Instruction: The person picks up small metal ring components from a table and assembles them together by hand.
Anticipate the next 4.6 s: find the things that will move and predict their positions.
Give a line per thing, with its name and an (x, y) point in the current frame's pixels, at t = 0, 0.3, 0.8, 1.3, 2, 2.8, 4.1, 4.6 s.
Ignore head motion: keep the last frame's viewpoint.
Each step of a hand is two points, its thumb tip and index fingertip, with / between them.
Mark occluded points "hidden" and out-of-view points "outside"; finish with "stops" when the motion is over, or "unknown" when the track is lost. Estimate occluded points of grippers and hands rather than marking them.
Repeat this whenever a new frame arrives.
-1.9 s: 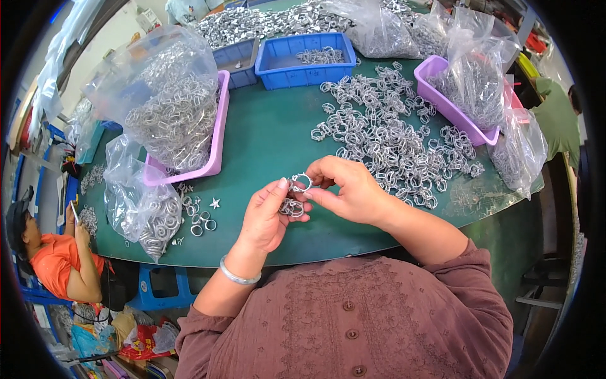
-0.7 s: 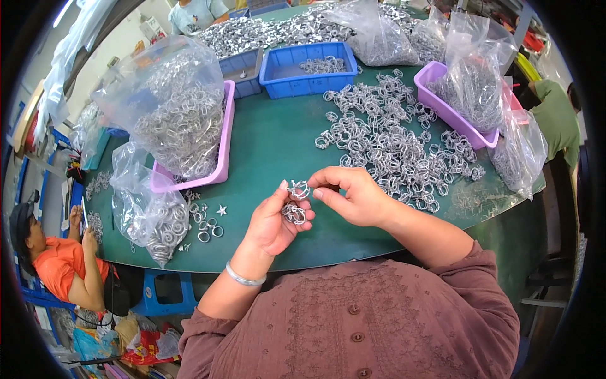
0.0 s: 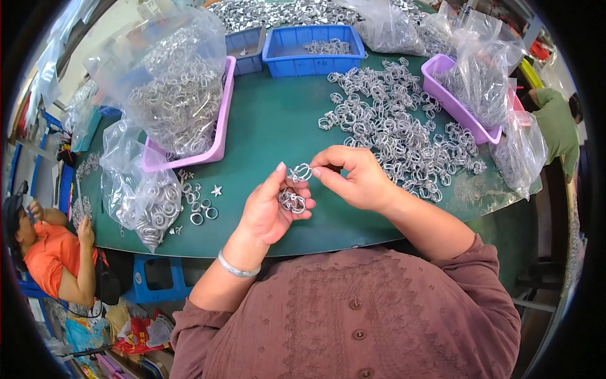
bunch of silver metal rings: (292, 201) (287, 202) (285, 204) (278, 193) (289, 194) (172, 70) hidden hidden
left hand: (279, 165)/(300, 183) (275, 168)/(296, 182) (276, 173)/(296, 182) (283, 182)/(286, 166) (302, 189)/(301, 164) (148, 47)/(175, 26) (276, 190)/(276, 180) (287, 167)/(285, 148)
right hand: (318, 171)/(315, 168) (316, 177)/(311, 171) (310, 180)/(308, 174) (356, 133)/(371, 76) (319, 185)/(316, 165) (309, 324)/(281, 340) (338, 103)/(342, 99) (335, 127)/(330, 121)

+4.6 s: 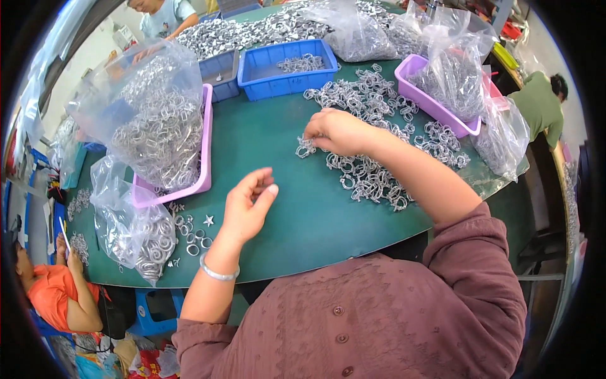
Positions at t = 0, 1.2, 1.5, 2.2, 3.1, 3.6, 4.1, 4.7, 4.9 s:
silver ring clasp with star: hidden (294, 176) (294, 178) (295, 176) (296, 175) (296, 175) (294, 175) (288, 173) (274, 170)
left hand: (273, 190)/(270, 172) (294, 190)/(290, 168) (289, 188)/(288, 167) (289, 188)/(288, 167) (290, 187)/(279, 155) (291, 188)/(279, 155) (289, 186)/(280, 155) (275, 175)/(287, 165) (257, 167)/(276, 161)
right hand: (316, 144)/(310, 139) (305, 183)/(303, 169) (305, 186)/(301, 169) (305, 182)/(301, 170) (307, 182)/(301, 155) (308, 182)/(303, 155) (308, 180)/(306, 168) (309, 176)/(304, 167) (320, 156)/(316, 146)

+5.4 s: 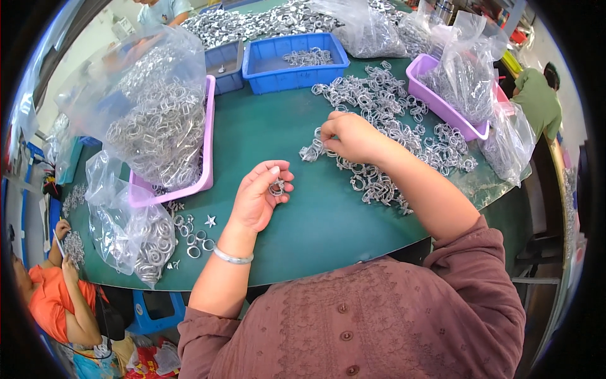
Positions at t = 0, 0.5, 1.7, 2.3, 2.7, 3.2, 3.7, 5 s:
silver ring clasp with star: (276, 188) (303, 181) hidden hidden (291, 185) (291, 186) (291, 184) (298, 178)
left hand: (273, 167)/(284, 165) (298, 191)/(297, 172) (303, 189)/(303, 181) (306, 178)/(308, 173) (315, 187)/(312, 178) (314, 190)/(311, 179) (315, 189)/(313, 178) (321, 181)/(317, 170)
right hand: (329, 143)/(326, 141) (336, 161)/(335, 158) (314, 178)/(310, 175) (322, 181)/(315, 169) (329, 188)/(320, 170) (330, 188)/(320, 172) (327, 186)/(319, 168) (329, 183)/(322, 169)

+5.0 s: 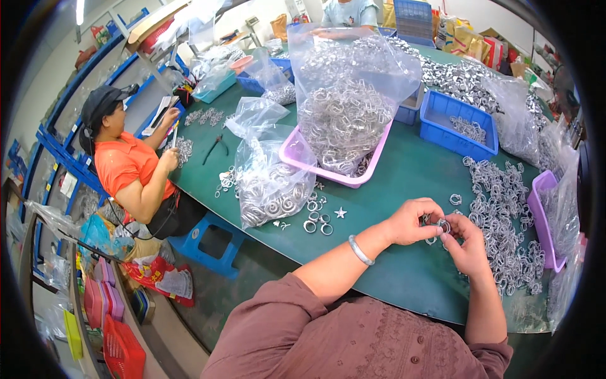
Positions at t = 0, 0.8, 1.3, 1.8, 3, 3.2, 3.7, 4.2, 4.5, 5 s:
silver ring clasp with star: (425, 219) (417, 213) hidden hidden hidden hidden (414, 211) (410, 209) stops
silver ring clasp: (443, 226) (437, 223) (437, 221) (434, 221) (437, 223) (438, 220) (462, 218) hidden hidden hidden
left hand: (439, 231)/(441, 221) (428, 225)/(437, 212) (427, 222)/(437, 210) (426, 221)/(434, 210) (427, 225)/(436, 212) (427, 223)/(435, 210) (421, 223)/(430, 198) (421, 216)/(426, 205) stops
right hand: (443, 236)/(444, 222) (440, 234)/(443, 217) (488, 218)/(519, 192) (450, 239)/(455, 226) (438, 241)/(440, 230) (441, 239)/(446, 225) (461, 232)/(468, 216) unknown

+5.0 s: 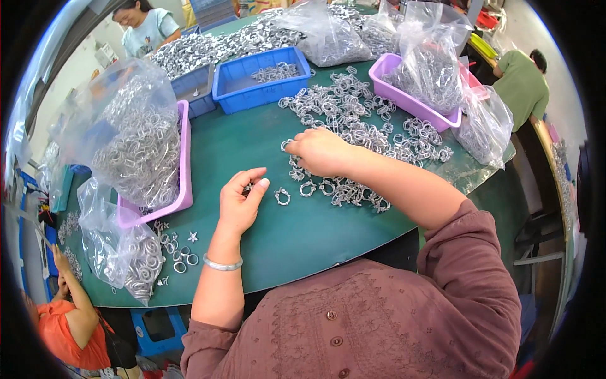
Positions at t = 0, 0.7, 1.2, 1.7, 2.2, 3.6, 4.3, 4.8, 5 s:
silver ring clasp with star: (248, 188) hidden hidden hidden hidden (260, 188) (244, 189) (263, 204) (264, 204)
silver ring clasp: (282, 197) (282, 197) (282, 197) (282, 197) (282, 197) (282, 197) (280, 196) (281, 178) (280, 179)
silver ring clasp: hidden (278, 180) (280, 182) (280, 182) (278, 181) (279, 181) (243, 197) hidden hidden
left hand: (265, 182)/(264, 172) (269, 182)/(273, 175) (270, 185)/(274, 176) (266, 183)/(274, 178) (264, 181)/(271, 176) (275, 191)/(270, 165) (233, 169)/(245, 167) (264, 178)/(273, 185) (264, 179)/(274, 187)
right hand: (303, 162)/(293, 151) (289, 174)/(282, 164) (290, 181)/(284, 175) (291, 181)/(285, 174) (294, 177)/(284, 174) (294, 185)/(287, 161) (291, 206)/(293, 193) (292, 187)/(286, 171) (291, 187)/(285, 169)

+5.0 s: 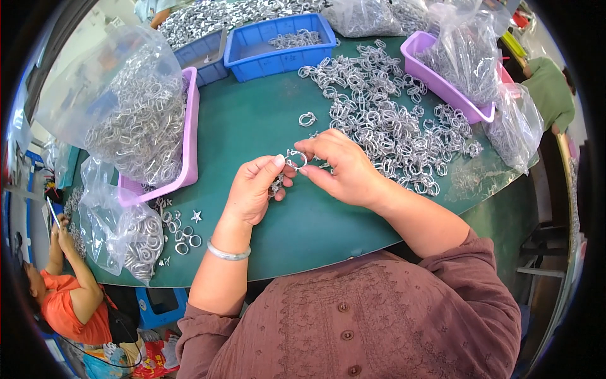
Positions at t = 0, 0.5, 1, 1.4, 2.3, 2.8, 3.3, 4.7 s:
right hand: (308, 169)/(302, 148) (312, 165)/(304, 137) (313, 164)/(303, 135) (309, 166)/(309, 158) (312, 160)/(307, 154) (307, 163)/(308, 160) (308, 163)/(306, 157) (309, 162)/(302, 153)

